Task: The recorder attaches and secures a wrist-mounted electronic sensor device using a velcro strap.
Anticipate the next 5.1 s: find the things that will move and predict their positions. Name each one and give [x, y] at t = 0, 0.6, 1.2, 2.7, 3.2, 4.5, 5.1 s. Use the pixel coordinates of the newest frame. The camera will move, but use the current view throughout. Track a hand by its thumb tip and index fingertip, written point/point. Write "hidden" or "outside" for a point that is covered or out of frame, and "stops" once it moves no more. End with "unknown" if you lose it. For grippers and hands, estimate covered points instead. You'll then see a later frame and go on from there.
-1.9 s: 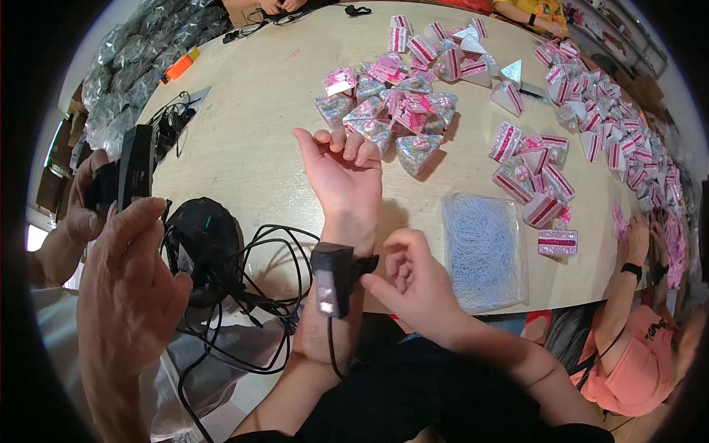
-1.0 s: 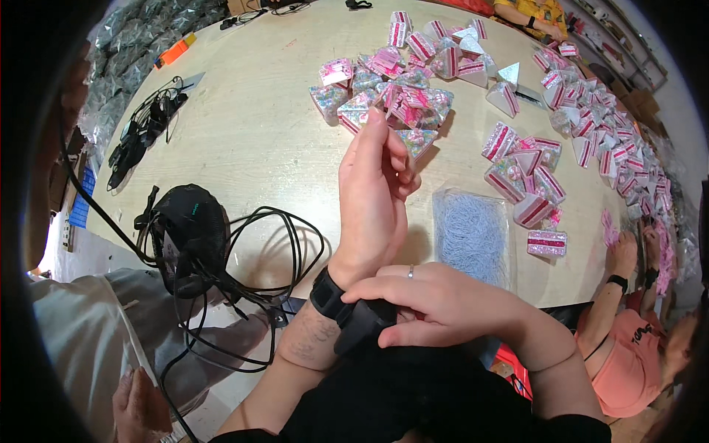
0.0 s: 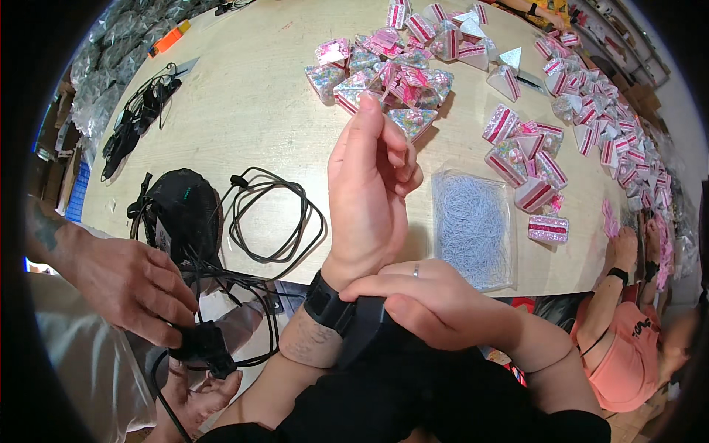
black wrist sensor with velcro strap: [206, 347] [206, 347] [206, 347] [206, 347] [206, 347] [206, 347] outside
left hand: [356, 100]/[387, 147] [424, 103]/[438, 149] [415, 95]/[425, 140] [368, 106]/[385, 140] [423, 156]/[438, 194] [422, 141]/[439, 183] [488, 198]/[490, 256]
right hand: [386, 307]/[358, 293] [381, 276]/[347, 272] [381, 300]/[355, 258] [476, 203]/[461, 218] [532, 247]/[508, 252] unknown

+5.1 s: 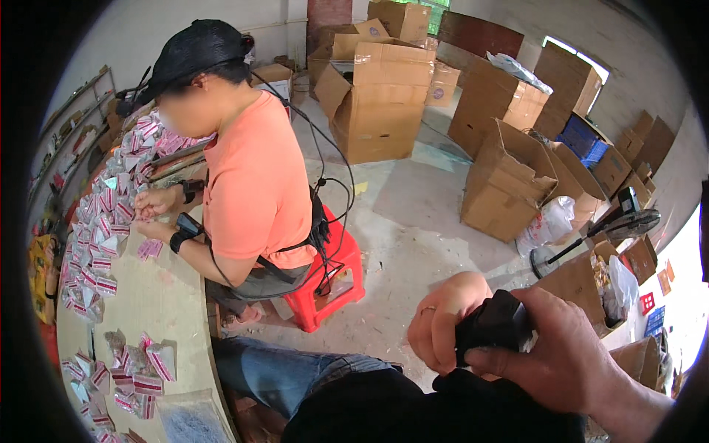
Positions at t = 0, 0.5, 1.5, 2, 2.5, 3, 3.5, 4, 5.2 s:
black wrist sensor with velcro strap: [495, 324] [387, 256] [239, 378] [227, 388] [204, 394] [207, 384] [206, 394] [234, 402] [236, 408]
right hand: [478, 364]/[506, 320] [316, 326]/[302, 340] outside outside outside outside outside outside [174, 440]/[152, 442]

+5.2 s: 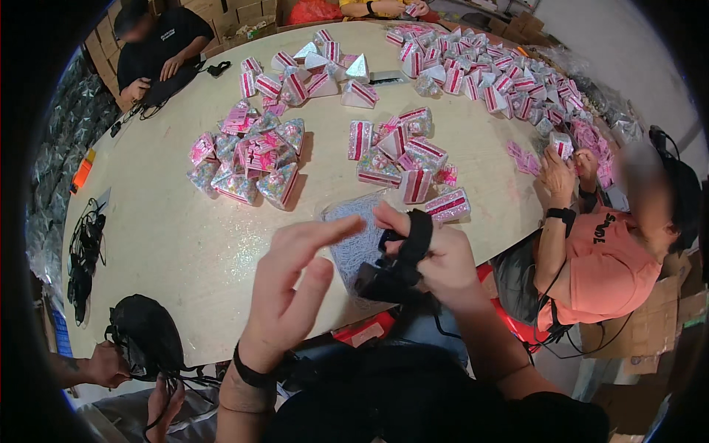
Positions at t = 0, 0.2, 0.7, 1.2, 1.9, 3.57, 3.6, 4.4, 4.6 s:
black wrist sensor with velcro strap: [392, 279] [423, 264] [441, 240] [447, 239] [434, 248] [430, 249] [430, 249] [426, 305] [435, 301]
left hand: [335, 263]/[353, 232] [350, 264]/[360, 232] [404, 275]/[386, 214] [228, 146]/[247, 141] [209, 155]/[228, 152] [384, 231]/[406, 220] [383, 231]/[405, 220] [382, 301]/[406, 234] [182, 219]/[230, 153]
right hand: [399, 255]/[379, 217] [415, 233]/[398, 194] [438, 216]/[400, 176] [445, 215]/[389, 192] [425, 228]/[375, 212] [419, 235]/[379, 210] [418, 235]/[379, 210] [394, 281]/[365, 264] [400, 267]/[374, 261]

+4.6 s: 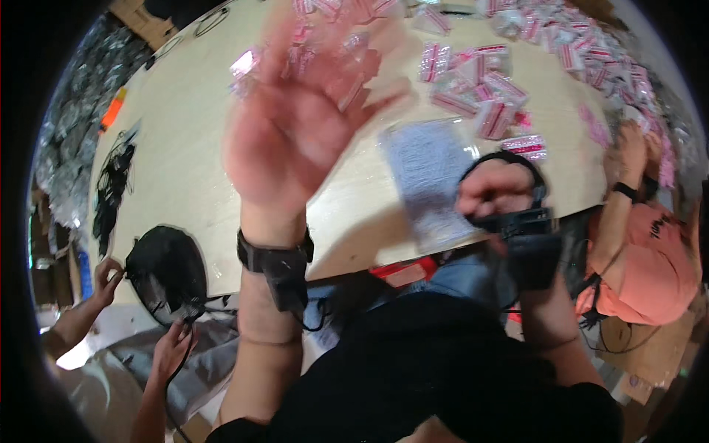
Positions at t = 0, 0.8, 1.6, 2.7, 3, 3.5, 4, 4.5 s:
black wrist sensor with velcro strap: [531, 250] [537, 221] [526, 179] [476, 167] [467, 169] [468, 171] [459, 168] [438, 157]
left hand: [208, 97]/[296, 10] [273, 146]/[270, 153] [280, 142]/[281, 142] [396, 135]/[456, 125] [433, 154]/[437, 119] [441, 155]/[434, 122] [432, 148]/[429, 137] [399, 123]/[393, 151]
right hand: [496, 200]/[463, 186] [516, 188]/[501, 161] [526, 163]/[489, 142] [492, 160]/[442, 125] [466, 163]/[442, 145] [459, 160]/[432, 146] [463, 166]/[442, 159] [449, 227]/[426, 211]

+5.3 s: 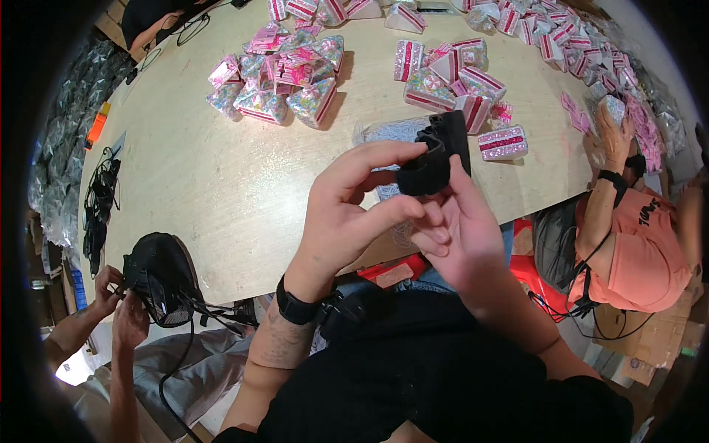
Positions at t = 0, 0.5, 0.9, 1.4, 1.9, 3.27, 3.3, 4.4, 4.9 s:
black wrist sensor with velcro strap: [441, 150] [408, 158] [415, 166] [418, 158] [430, 169] [484, 154] [486, 155] [472, 163] [471, 170]
left hand: [419, 203]/[415, 153] [414, 207]/[403, 183] [419, 196]/[408, 170] [415, 203]/[409, 179] [443, 225]/[407, 132] [444, 168]/[434, 131] [444, 168]/[437, 129] [442, 167]/[441, 158] [440, 172]/[438, 165]
right hand: [461, 157]/[436, 185] [443, 186]/[414, 162] [430, 205]/[408, 165] [394, 198]/[383, 155] [515, 99]/[455, 67] [476, 111]/[448, 66] [475, 111]/[448, 66] [483, 124]/[454, 124] [478, 130]/[434, 105]

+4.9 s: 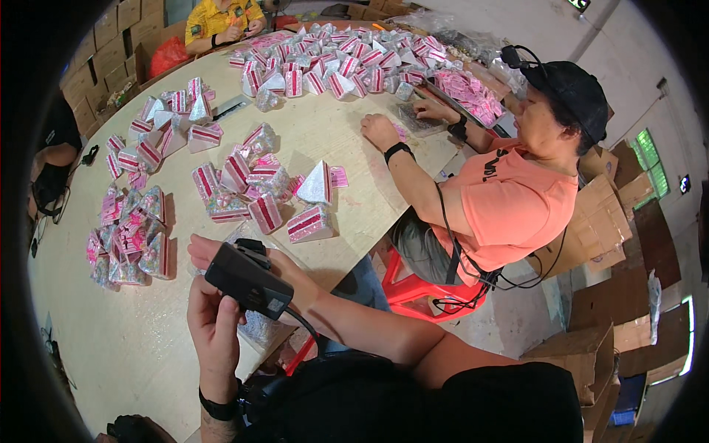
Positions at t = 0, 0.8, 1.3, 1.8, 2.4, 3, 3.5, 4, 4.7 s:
black wrist sensor with velcro strap: [249, 279] [272, 285] [277, 265] [264, 257] [251, 243] [286, 271] [288, 287] [305, 254] [252, 300]
left hand: [228, 295]/[228, 288] [251, 309]/[244, 304] [254, 284]/[260, 275] [242, 285]/[254, 284] [233, 275]/[247, 269] [259, 287]/[271, 295] [264, 297]/[272, 298] [214, 292]/[212, 281] [237, 322]/[227, 243]
right hand: [227, 255]/[205, 245] [235, 254]/[198, 204] [245, 242]/[280, 162] [228, 236]/[244, 172] [208, 241]/[230, 174] [208, 165]/[189, 171] [167, 181]/[167, 186] [204, 136]/[193, 147] [118, 180]/[105, 199]

